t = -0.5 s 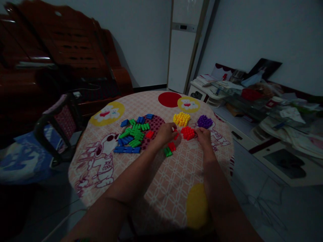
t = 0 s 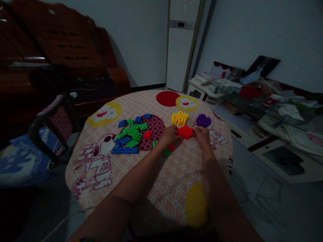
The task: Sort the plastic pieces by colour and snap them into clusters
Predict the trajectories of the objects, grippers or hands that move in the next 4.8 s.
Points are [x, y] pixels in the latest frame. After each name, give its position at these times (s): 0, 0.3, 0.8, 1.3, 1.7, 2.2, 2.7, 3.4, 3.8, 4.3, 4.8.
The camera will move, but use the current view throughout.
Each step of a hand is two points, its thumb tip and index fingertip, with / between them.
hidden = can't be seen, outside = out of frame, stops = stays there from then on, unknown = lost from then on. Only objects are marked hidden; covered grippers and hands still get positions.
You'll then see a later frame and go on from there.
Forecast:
red plastic piece: [147, 134] [147, 134] [149, 134] [171, 134] [184, 133] hidden hidden hidden hidden hidden hidden
red plastic piece: [171, 148] [171, 148] [171, 148] [171, 148] [171, 148] [171, 148] [172, 146] [171, 134] [189, 134] hidden hidden
left hand: [180, 138]/[178, 131] [180, 138]/[179, 131] [148, 136]/[146, 135] [169, 133]/[170, 132] [183, 138]/[183, 137] [171, 128]/[170, 127] [170, 148]/[171, 145] [171, 135]/[171, 135] [190, 135]/[189, 135] [196, 137]/[195, 134] [139, 122]/[139, 119]

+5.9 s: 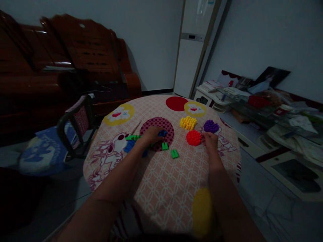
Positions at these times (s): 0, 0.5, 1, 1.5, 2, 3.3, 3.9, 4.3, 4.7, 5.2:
blue plastic piece: hidden hidden hidden hidden [167, 143] [167, 142] [172, 141] [184, 149] [221, 138] [221, 141]
left hand: [163, 138]/[165, 131] [159, 140]/[160, 135] [163, 142]/[163, 140] [163, 146]/[165, 140] [165, 146]/[166, 140] [165, 145]/[166, 140] [170, 144]/[171, 139] [182, 150]/[183, 145] [166, 134]/[166, 132] [152, 132]/[154, 130]
right hand: [203, 132]/[201, 135] [207, 134]/[206, 138] [196, 142]/[194, 146] [194, 153]/[193, 149] [198, 146]/[198, 145] [190, 150]/[186, 147] [183, 150]/[182, 140] [184, 153]/[182, 146] [219, 141]/[221, 139] [223, 142]/[224, 141]

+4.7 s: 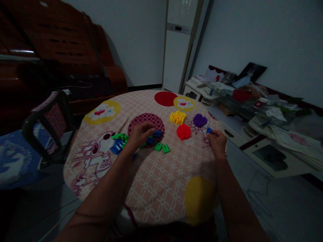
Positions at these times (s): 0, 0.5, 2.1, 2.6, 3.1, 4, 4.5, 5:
blue plastic piece: [144, 132] [144, 132] hidden [208, 133] hidden hidden hidden hidden
pile of green and blue plastic pieces: [134, 143] [134, 143] [134, 143] [134, 143] [134, 143] [138, 147] [140, 145] [144, 147]
left hand: [156, 130]/[156, 127] [141, 128]/[143, 126] [205, 138]/[204, 133] [207, 138]/[206, 133] [186, 136]/[188, 130] [141, 137]/[142, 133] [120, 141]/[123, 139] [131, 139]/[133, 138]

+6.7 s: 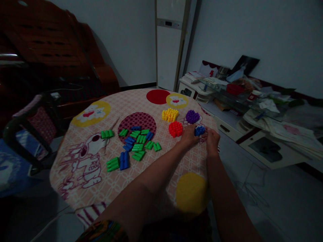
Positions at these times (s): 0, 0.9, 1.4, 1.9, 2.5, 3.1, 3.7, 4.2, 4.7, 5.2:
blue plastic piece: [136, 128] [136, 128] [144, 124] [153, 119] [190, 139] [196, 135] [197, 133] hidden hidden hidden
blue plastic piece: [124, 161] [124, 161] [124, 161] [124, 161] [124, 161] [124, 161] [124, 161] [124, 161] [124, 161] [125, 168]
left hand: [198, 137]/[198, 127] [199, 137]/[200, 127] [150, 120]/[148, 116] [157, 124]/[154, 119] [192, 145]/[193, 135] [186, 145]/[188, 141] [186, 146]/[188, 142] [166, 133]/[168, 133] [129, 154]/[127, 147] [135, 157]/[138, 146]

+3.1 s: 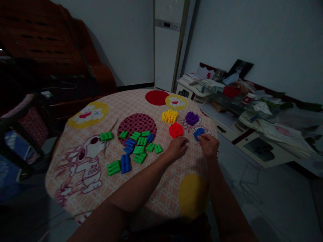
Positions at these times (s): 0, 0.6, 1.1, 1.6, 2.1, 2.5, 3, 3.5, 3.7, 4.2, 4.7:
blue plastic piece: [125, 163] [125, 163] [125, 163] [125, 163] [127, 170] [166, 157] [197, 145] [202, 135] [202, 134] hidden hidden
blue plastic piece: [130, 143] [130, 143] [130, 143] [130, 143] [132, 144] [167, 143] [179, 142] [180, 150] [180, 151] [180, 144] [192, 131]
left hand: [186, 147]/[189, 142] [186, 147]/[189, 144] [167, 135]/[169, 135] [130, 156]/[128, 149] [136, 160]/[139, 148] [172, 148]/[172, 144] [183, 139]/[180, 136] [184, 147]/[182, 145] [184, 147]/[182, 145] [181, 141]/[179, 138] [179, 140]/[179, 139]
right hand: [198, 136]/[199, 137] [196, 134]/[198, 134] [194, 135]/[194, 135] [183, 140]/[182, 141] [146, 163]/[147, 157] [167, 153]/[167, 150] [196, 143]/[196, 141] [206, 136]/[204, 135] [205, 135]/[202, 134] [184, 140]/[183, 138] [192, 131]/[191, 127]

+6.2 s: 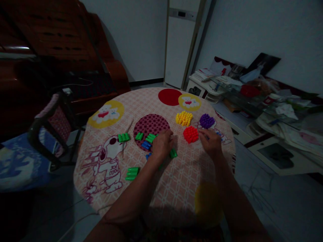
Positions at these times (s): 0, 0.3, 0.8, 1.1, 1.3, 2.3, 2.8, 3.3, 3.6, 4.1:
blue plastic piece: hidden [170, 140] [189, 150] [201, 144] [212, 136] hidden hidden hidden hidden hidden
blue plastic piece: [146, 145] [146, 145] [146, 145] [146, 145] [146, 145] [148, 141] [190, 152] [219, 141] [218, 141] hidden
left hand: [173, 141]/[175, 138] [170, 143]/[173, 138] [192, 149]/[188, 147] [197, 150]/[195, 147] [197, 156]/[198, 153] [153, 143]/[151, 138] [189, 156]/[187, 151] [189, 163]/[190, 159] [188, 163]/[190, 160] [157, 152]/[158, 149]
right hand: [199, 134]/[196, 133] [178, 146]/[175, 141] [188, 155]/[186, 150] [203, 147]/[200, 145] [211, 137]/[210, 138] [190, 149]/[187, 148] [192, 152]/[190, 149] [223, 146]/[219, 142] [222, 144]/[218, 140] [218, 141]/[214, 139]

